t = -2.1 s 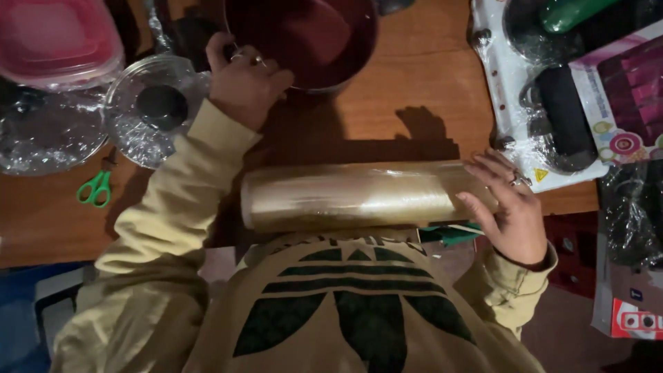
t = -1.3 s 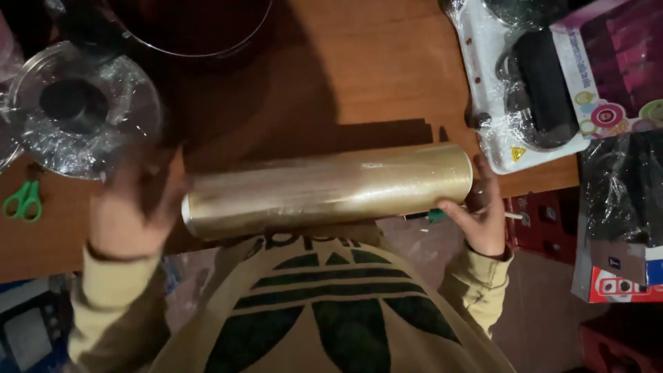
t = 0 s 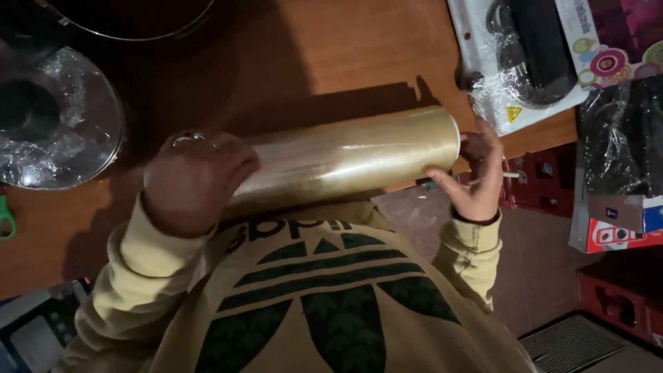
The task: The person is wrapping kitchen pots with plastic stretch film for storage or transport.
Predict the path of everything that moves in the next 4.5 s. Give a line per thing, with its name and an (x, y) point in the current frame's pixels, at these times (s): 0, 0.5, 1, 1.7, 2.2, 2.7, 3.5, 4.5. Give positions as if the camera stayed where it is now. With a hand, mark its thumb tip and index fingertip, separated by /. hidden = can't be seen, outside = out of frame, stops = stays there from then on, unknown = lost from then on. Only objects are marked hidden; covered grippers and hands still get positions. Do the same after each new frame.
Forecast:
roll of stretch film: (308, 163) (313, 164) (310, 163) (313, 165) (299, 160) (293, 165) (293, 167) (290, 157)
black smartphone: (543, 41) (541, 33) (553, 31) (542, 42) stops
left hand: (257, 167)/(247, 162) (260, 162)/(252, 160) (261, 162)/(250, 159) (281, 163)/(269, 156) (308, 152)/(301, 147) (312, 152)/(317, 134) (307, 166)/(299, 149) (378, 152)/(370, 131)
right hand: (428, 170)/(480, 120) (518, 81)/(561, 51) (581, 65)/(583, 59) (468, 148)/(472, 109) (412, 158)/(413, 131) (409, 149)/(409, 142) (427, 156)/(424, 144) (429, 131)/(435, 127)

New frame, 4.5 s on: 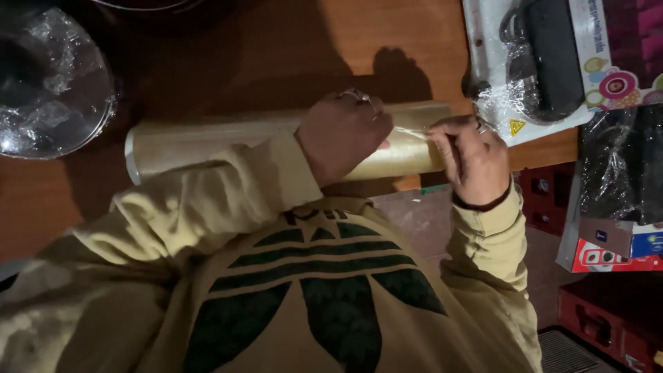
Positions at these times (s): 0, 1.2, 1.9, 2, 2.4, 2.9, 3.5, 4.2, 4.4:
roll of stretch film: (292, 148) (302, 150) (302, 155) (303, 155) (301, 155) (301, 154) (306, 152) (318, 161) (318, 167)
left hand: (381, 150)/(375, 129) (336, 144)/(328, 125) (282, 153)/(264, 132) (256, 157)/(255, 142) (245, 152)/(236, 135) (226, 148)/(217, 135) (183, 166)/(164, 111) (202, 187)/(172, 113) (213, 196)/(197, 125)
right hand: (433, 134)/(439, 130) (450, 135)/(449, 136) (454, 137)/(451, 138) (455, 137)/(452, 138) (454, 138)/(452, 138) (454, 139)/(453, 138) (456, 143)/(456, 133) (417, 161)/(425, 120) (415, 163)/(422, 124)

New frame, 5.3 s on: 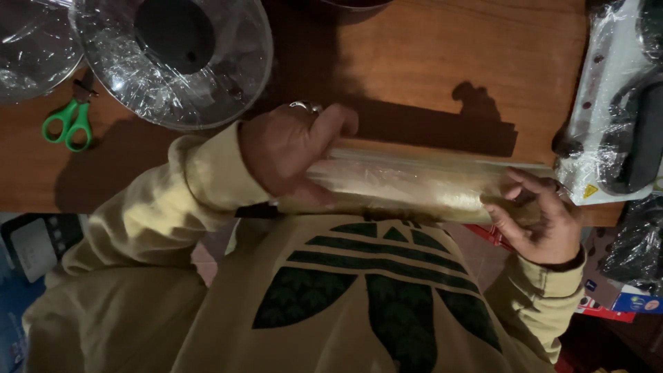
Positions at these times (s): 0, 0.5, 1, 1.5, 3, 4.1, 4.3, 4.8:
roll of stretch film: (412, 186) (417, 186) (421, 184) (422, 187) (421, 177) (408, 159) (408, 161) (416, 161)
dark red pot with black handles: (354, 4) (354, 4) (354, 4) (354, 4) (354, 4) outside outside outside
left hand: (332, 206)/(347, 123) (330, 200)/(357, 109) (330, 191)/(360, 114) (318, 147)/(360, 100) (327, 157)/(328, 149) (319, 149)/(322, 145) (318, 148)/(321, 144) (318, 146)/(328, 138)
right hand: (491, 203)/(513, 171) (495, 204)/(516, 171) (493, 204)/(516, 172) (494, 206)/(516, 174) (495, 203)/(501, 195) outside (437, 10)/(438, 8) (502, 111)/(512, 70)

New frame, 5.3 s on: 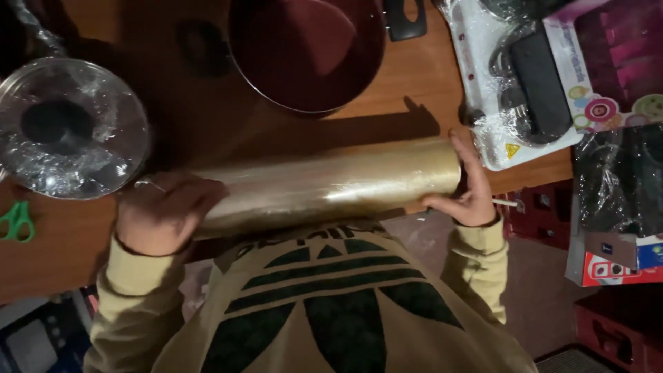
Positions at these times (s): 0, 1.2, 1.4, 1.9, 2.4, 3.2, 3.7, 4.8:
roll of stretch film: (316, 186) (303, 158) (305, 160) (312, 162) (315, 138) (311, 111) (313, 89) (322, 73)
left hand: (217, 194)/(215, 187) (193, 145)/(187, 139) (200, 150)/(194, 140) (201, 164)/(197, 153) (184, 171)/(191, 163) (37, 256)/(29, 245) (28, 297)/(5, 274) outside
right hand: (424, 204)/(453, 140) (407, 146)/(414, 121) (412, 149)/(416, 142) (448, 150)/(452, 149) (467, 161)/(472, 159) (483, 204)/(484, 198) (507, 216)/(511, 211) outside

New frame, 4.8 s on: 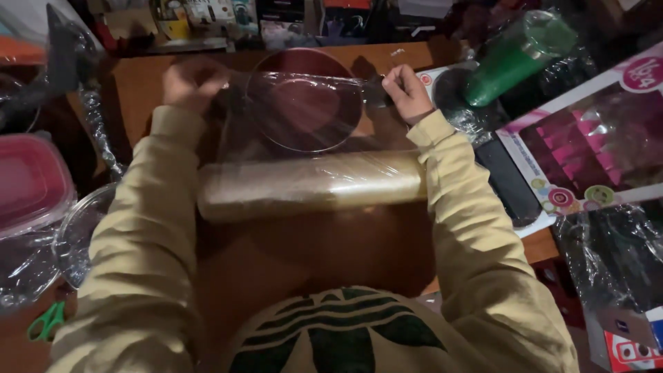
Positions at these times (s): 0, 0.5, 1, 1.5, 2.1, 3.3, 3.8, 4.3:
roll of stretch film: (319, 184) (317, 197) (317, 216) (314, 217) (311, 256) (318, 254) (311, 210) (317, 208)
left hand: (225, 79)/(223, 72) (229, 93)/(228, 92) (224, 128)/(225, 124) (230, 208)/(226, 199) (232, 278)/(233, 269) unknown
right hand: (384, 83)/(389, 82) (385, 90)/(390, 91) (390, 114)/(394, 113) (409, 178)/(411, 176) (422, 246)/(423, 244) (590, 327)/(600, 311) (577, 300)/(583, 289) (561, 190)/(572, 184)

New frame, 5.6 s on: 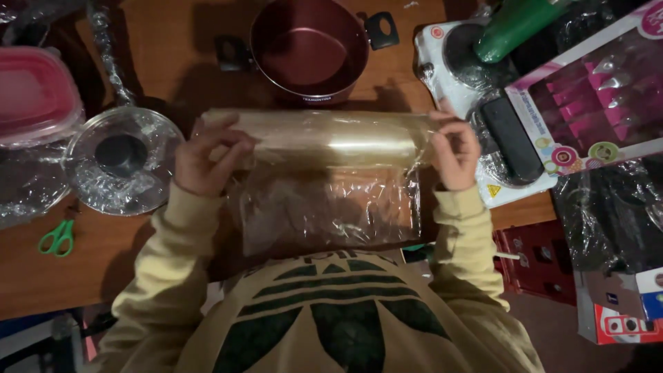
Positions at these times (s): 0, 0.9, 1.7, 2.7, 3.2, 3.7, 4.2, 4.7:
roll of stretch film: (319, 138) (305, 138) (301, 146) (310, 132) (306, 67) (313, 51) (329, 76) hidden
dark red pot with black handles: (309, 48) (309, 48) (303, 59) (357, 51) (379, 73) (370, 105) (347, 131) (329, 132)
left hand: (244, 147)/(247, 143) (162, 365)/(193, 323) (296, 196)/(302, 143) (326, 174)/(318, 112) (305, 95)/(301, 42) (304, 95)/(291, 69) (326, 252)/(337, 221) (326, 252)/(337, 235)
right hand: (435, 137)/(440, 137) (405, 118)/(409, 91) (344, 106)/(329, 79) (383, 121)/(413, 123) (377, 168)/(387, 159) (357, 198)/(367, 192) (326, 198)/(342, 190) (305, 178)/(301, 176)

